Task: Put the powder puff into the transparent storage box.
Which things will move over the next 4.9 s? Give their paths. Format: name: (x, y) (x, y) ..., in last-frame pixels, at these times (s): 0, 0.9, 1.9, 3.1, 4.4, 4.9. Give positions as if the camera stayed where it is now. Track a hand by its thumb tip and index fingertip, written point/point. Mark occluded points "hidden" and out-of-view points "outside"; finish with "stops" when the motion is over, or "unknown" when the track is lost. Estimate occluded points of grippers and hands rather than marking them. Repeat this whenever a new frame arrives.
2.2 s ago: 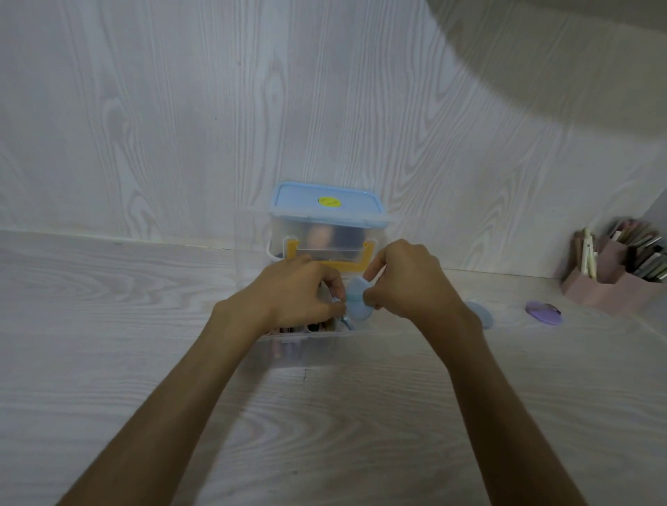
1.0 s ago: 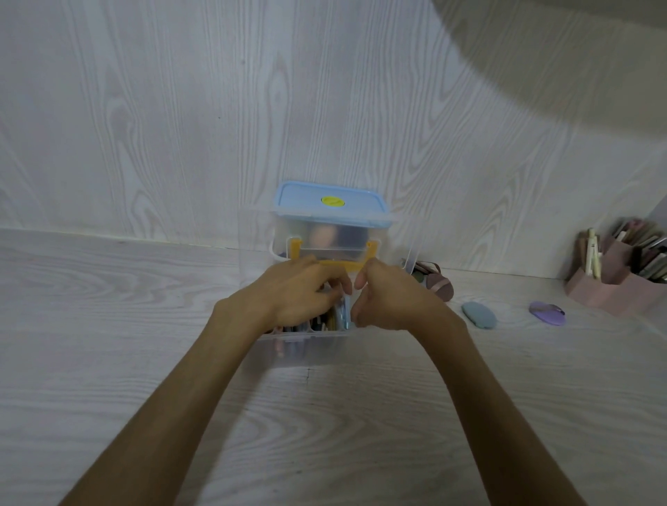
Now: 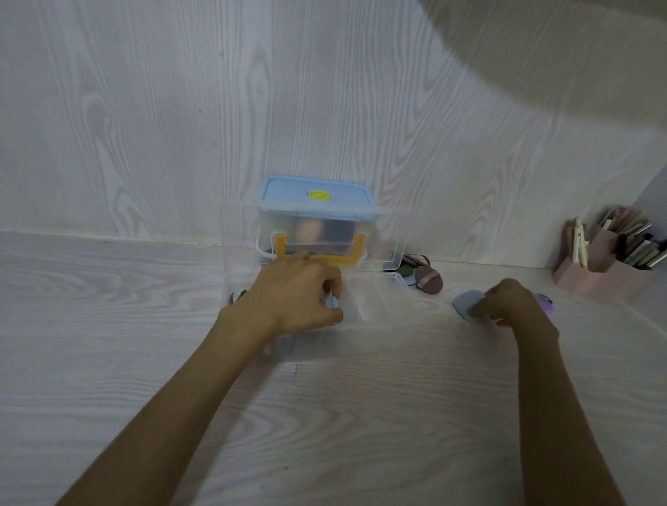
gray-blue powder puff: (469, 306) (339, 302) (346, 314) (333, 315) hidden hidden
mauve-brown powder puff: (428, 280) (428, 280) (428, 280) (421, 243) hidden hidden
mauve-brown powder puff: (417, 261) (417, 261) (417, 261) (417, 261) (417, 261) (434, 246)
left hand: (344, 304)/(341, 292) (348, 311)/(337, 290) (351, 295)/(341, 286) (340, 300)/(333, 298) (357, 306)/(348, 298) (353, 298)/(349, 303)
right hand: (467, 313)/(487, 306) (339, 290)/(347, 264) (349, 303)/(350, 299) (421, 238)/(422, 229) (418, 275)/(422, 251) (450, 240)/(441, 234)

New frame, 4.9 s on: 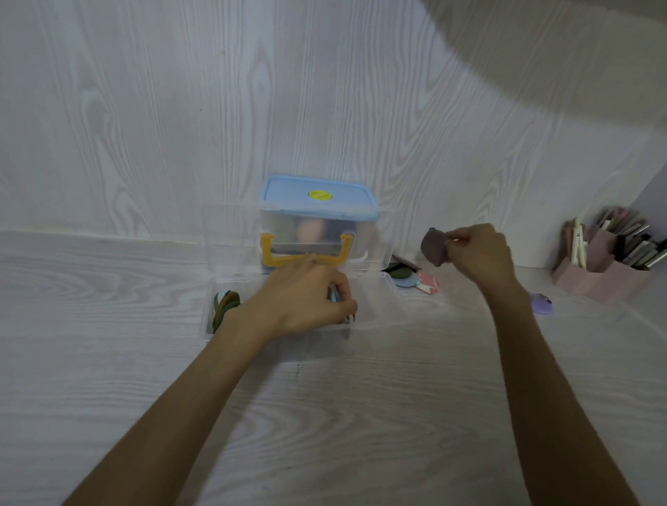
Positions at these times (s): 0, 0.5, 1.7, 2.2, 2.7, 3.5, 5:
mauve-brown powder puff: (435, 246) (363, 293) (354, 311) (354, 311) (354, 311) (354, 311) hidden
brown puff with blue strap: (404, 262) (404, 262) (404, 262) (413, 247) (385, 270) (364, 309) (359, 308)
pink powder puff: (427, 282) (427, 282) (427, 282) (427, 282) (427, 282) hidden (444, 264)
left hand: (355, 298)/(351, 303) (358, 305)/(355, 264) (362, 294)/(353, 294) (363, 287)/(366, 297) (352, 289)/(355, 307) (361, 290)/(356, 286) (343, 296)/(360, 295)
right hand: (451, 240)/(442, 234) (371, 282)/(363, 272) (420, 273)/(421, 248) (430, 243)/(429, 246) (400, 251)/(393, 241) (367, 298)/(358, 292) (453, 266)/(455, 250)

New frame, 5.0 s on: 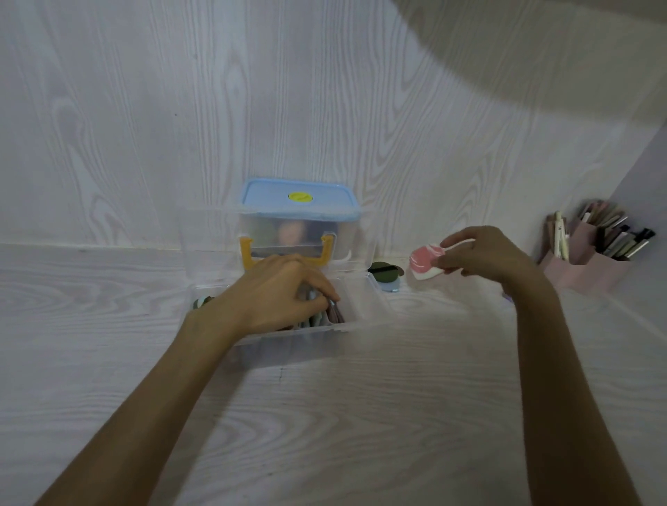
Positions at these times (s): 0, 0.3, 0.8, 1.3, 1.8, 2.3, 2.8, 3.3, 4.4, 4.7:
pink powder puff: (426, 262) (362, 295) (355, 304) stops
dark green powder puff: (386, 271) (386, 271) (386, 271) (386, 271) (390, 263) (375, 287) (361, 307) (364, 312) stops
pale blue powder puff: (390, 285) (390, 285) (390, 285) (390, 285) (390, 285) (390, 285) (390, 285) (390, 285) (377, 294) (373, 304)
left hand: (325, 297)/(343, 296) (334, 295)/(360, 290) (340, 291)/(353, 280) (344, 297)/(361, 298) (343, 298)/(361, 298) (342, 298)/(360, 298) (345, 300)/(357, 289) (356, 304)/(375, 304) (356, 299)/(372, 312) (349, 298)/(367, 306)
right hand: (435, 263)/(437, 248) (363, 291)/(362, 278) (356, 305)/(353, 286) (400, 266)/(396, 251) (401, 254)/(396, 265) (379, 268)/(382, 276) (364, 304)/(373, 311) (413, 276)/(421, 283) (382, 282)/(373, 266) (374, 298)/(365, 287)

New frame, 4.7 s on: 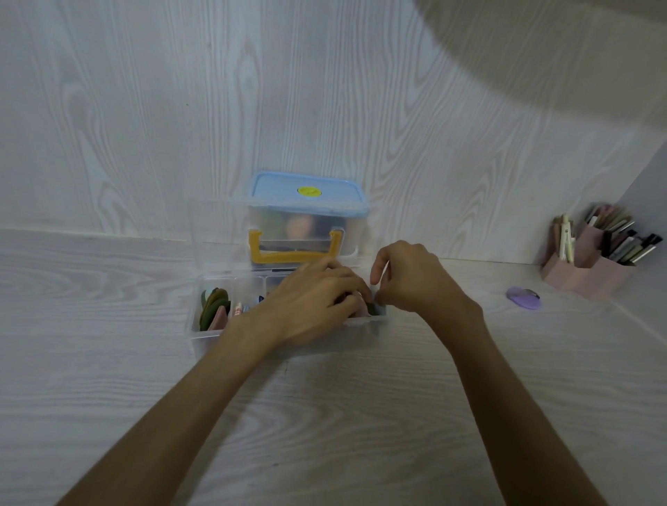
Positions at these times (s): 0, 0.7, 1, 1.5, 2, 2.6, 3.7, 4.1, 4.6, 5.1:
clear storage box with yellow handle: (296, 332) (296, 332) (296, 332) (296, 332) (296, 332) (296, 332) (296, 332) (296, 332) (299, 315) (299, 320)
purple powder puff: (524, 297) (519, 296) (517, 296) (513, 292) (347, 237) (244, 286) (221, 307) (219, 317) (219, 317) hidden
left hand: (357, 293)/(373, 302) (368, 303)/(387, 294) (351, 290)/(378, 269) (294, 252)/(321, 262) (219, 257)/(252, 267) (183, 318)/(203, 332) (183, 328)/(220, 296) (185, 315)/(216, 295) (223, 198)/(199, 174) (235, 309)/(248, 283)
right hand: (380, 294)/(372, 283) (511, 286)/(514, 278) (514, 304)/(507, 302) (516, 286)/(520, 295) (357, 225)/(345, 225) (255, 283)/(257, 258) (217, 320)/(223, 289) (215, 317)/(222, 302) (314, 236)/(327, 198) (361, 312)/(342, 285)

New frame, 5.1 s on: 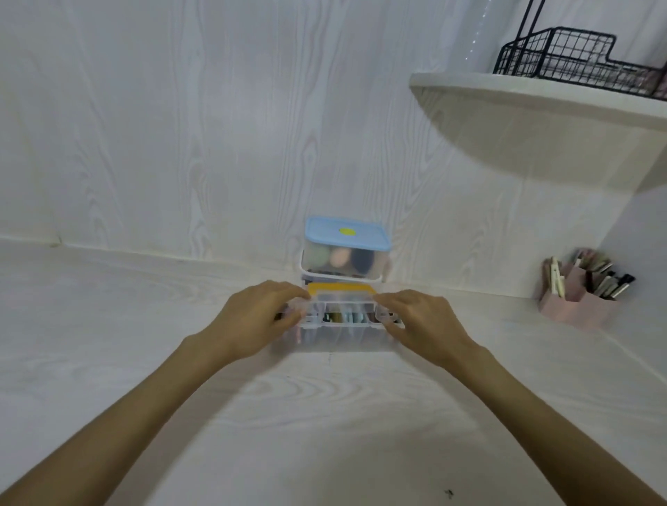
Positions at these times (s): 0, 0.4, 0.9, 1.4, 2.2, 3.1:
clear storage box with yellow handle: (340, 322) (341, 326) (342, 326) (340, 323) (462, 294) (429, 287)
left hand: (304, 305)/(311, 290) (294, 349)/(311, 317) (315, 327)/(314, 313) (265, 285)/(248, 293) (422, 275)/(421, 282) (404, 281)/(409, 284)
right hand: (386, 315)/(372, 297) (390, 353)/(378, 322) (383, 338)/(379, 314) (407, 307)/(416, 311) (511, 285)/(513, 290) (481, 284)/(471, 287)

